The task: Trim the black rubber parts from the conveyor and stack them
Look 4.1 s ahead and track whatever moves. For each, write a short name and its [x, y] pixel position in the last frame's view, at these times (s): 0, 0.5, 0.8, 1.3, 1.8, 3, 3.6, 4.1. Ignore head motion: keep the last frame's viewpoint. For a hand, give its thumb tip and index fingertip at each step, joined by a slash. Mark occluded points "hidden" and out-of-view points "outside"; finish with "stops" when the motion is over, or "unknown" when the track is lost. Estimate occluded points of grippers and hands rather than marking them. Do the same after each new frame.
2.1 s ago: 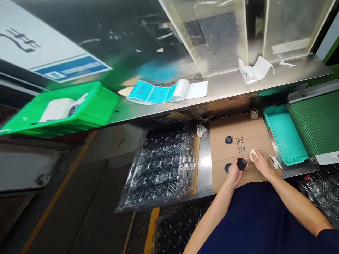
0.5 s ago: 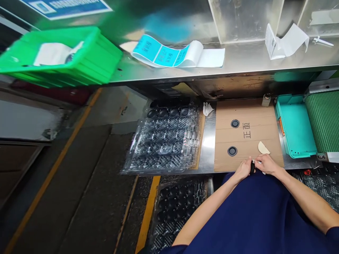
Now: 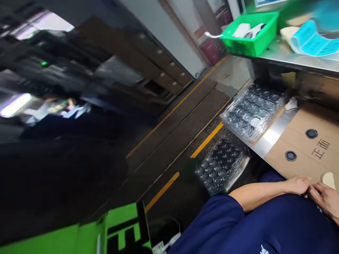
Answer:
black round rubber part: [307, 191] [299, 183] [292, 179] [299, 179] [299, 173] [300, 164] [297, 155] [308, 161]
beige half-round sponge pad: [329, 180] [329, 180] [329, 180] [329, 180] [329, 180] [316, 167] [322, 176] [315, 178]
white cross-shaped trimming tool: [315, 193] [311, 190] [309, 189] [304, 189] [304, 188] [336, 190] stops
left hand: [311, 179]/[306, 194] [297, 173]/[297, 190] [291, 169]/[302, 179] [306, 174]/[316, 182] [305, 168]/[314, 176] [308, 159]/[315, 163] [300, 148]/[310, 154] [324, 155]/[323, 153]
right hand: [310, 188]/[311, 189] [295, 182]/[302, 186] [307, 179]/[306, 180] [308, 183]/[303, 182] [305, 180]/[301, 179] [312, 175]/[310, 168] [320, 180]/[321, 174] [313, 182]/[317, 177]

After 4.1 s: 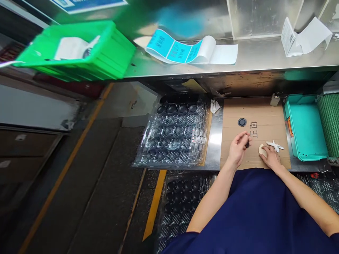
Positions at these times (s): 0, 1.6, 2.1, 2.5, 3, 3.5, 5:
black round rubber part: [247, 143] [235, 152] [234, 149] [234, 147] stops
black round rubber part: hidden outside outside outside [320, 152] [242, 143] [247, 142]
beige half-round sponge pad: [262, 150] [262, 163] [326, 201] [330, 185] [335, 164] [247, 136] [253, 137]
left hand: [244, 136]/[246, 133] [239, 150]/[234, 148] [321, 132]/[318, 122] outside [325, 149]/[320, 150] [240, 139]/[247, 138] [243, 136]/[247, 137]
right hand: [261, 154]/[262, 147] [262, 170]/[265, 159] outside/[315, 195] unknown

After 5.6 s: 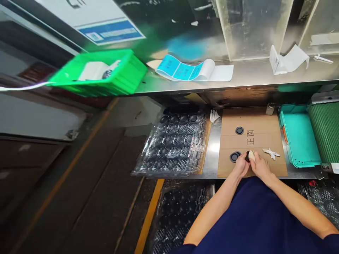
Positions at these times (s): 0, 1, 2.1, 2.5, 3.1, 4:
black round rubber part: [248, 157] [247, 159] [252, 160] [246, 159] [237, 158] [247, 176]
beige half-round sponge pad: [252, 157] [250, 157] [253, 154] [247, 157] [260, 160] [260, 160]
white cross-shaped trimming tool: [271, 153] [271, 153] [271, 153] [271, 153] [264, 150] [252, 172]
right hand: [252, 157]/[256, 153] [251, 157]/[254, 151] [254, 150]/[255, 148] [248, 156]/[251, 150] [263, 152]/[263, 150] [250, 170]/[251, 170]

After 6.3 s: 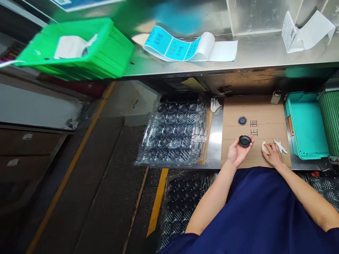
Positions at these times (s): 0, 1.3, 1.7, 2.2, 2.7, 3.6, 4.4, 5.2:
black round rubber part: [244, 141] hidden [239, 119] stops
black round rubber part: hidden hidden outside outside outside [239, 136] [247, 137] [247, 142]
beige half-round sponge pad: [265, 148] [264, 160] [259, 165] [326, 199] [288, 173] [236, 139] [253, 142] [249, 139]
right hand: [263, 152]/[265, 145] [263, 164]/[263, 157] [258, 172]/[257, 164] [327, 208]/[308, 188] unknown

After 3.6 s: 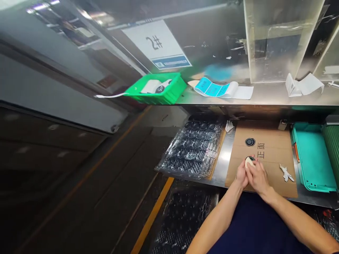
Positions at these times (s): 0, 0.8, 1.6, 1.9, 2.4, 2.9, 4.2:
black round rubber part: [251, 160] [258, 162] [258, 167] [257, 168] [259, 168] [257, 166] [260, 187]
beige half-round sponge pad: [248, 163] [264, 167] [260, 164] [260, 167] [263, 168] [272, 171] [277, 174]
white cross-shaped trimming tool: [287, 174] [287, 174] [287, 174] [287, 174] [287, 174] [287, 174] [266, 183]
left hand: [245, 158]/[253, 156] [254, 157]/[261, 156] [255, 162]/[261, 162] [255, 162]/[260, 163] [256, 163]/[264, 162] [253, 161]/[259, 162] [260, 175]/[265, 189]
right hand: [250, 165]/[249, 159] [260, 171]/[262, 163] [261, 164]/[264, 161] [261, 167]/[263, 162] [262, 168]/[263, 163] [275, 167]/[275, 167] [264, 182]/[264, 186]

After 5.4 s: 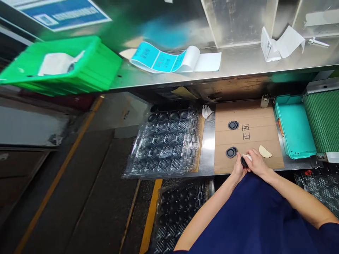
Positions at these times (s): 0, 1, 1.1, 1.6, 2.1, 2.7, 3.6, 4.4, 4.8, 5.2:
black round rubber part: [245, 162] [245, 160] [242, 157] [244, 155] [242, 155] [233, 151] hidden hidden [229, 145] [229, 145]
black round rubber part: hidden hidden hidden hidden hidden hidden outside outside [255, 158] [218, 162]
beige half-round sponge pad: [265, 152] [265, 152] [265, 152] [265, 152] [259, 151] [259, 151] [291, 186] [331, 206] [264, 162] [219, 154]
white cross-shaped trimming tool: [248, 157] [248, 158] [247, 163] [272, 144] stops
left hand: [239, 152]/[249, 159] [238, 151]/[244, 159] [237, 152]/[245, 157] [248, 156]/[241, 152] [249, 159]/[237, 148] [228, 150]/[228, 153] [305, 132]/[300, 124] outside [254, 150]/[255, 151] [217, 158]/[221, 156]
right hand: [246, 156]/[246, 154] [244, 157]/[245, 159] [242, 161]/[242, 162] [269, 145]/[271, 142] [259, 156]/[259, 148] [259, 156]/[258, 149] [281, 191]/[279, 175] [317, 203]/[314, 191] [258, 167]/[256, 157] [223, 163]/[223, 157]

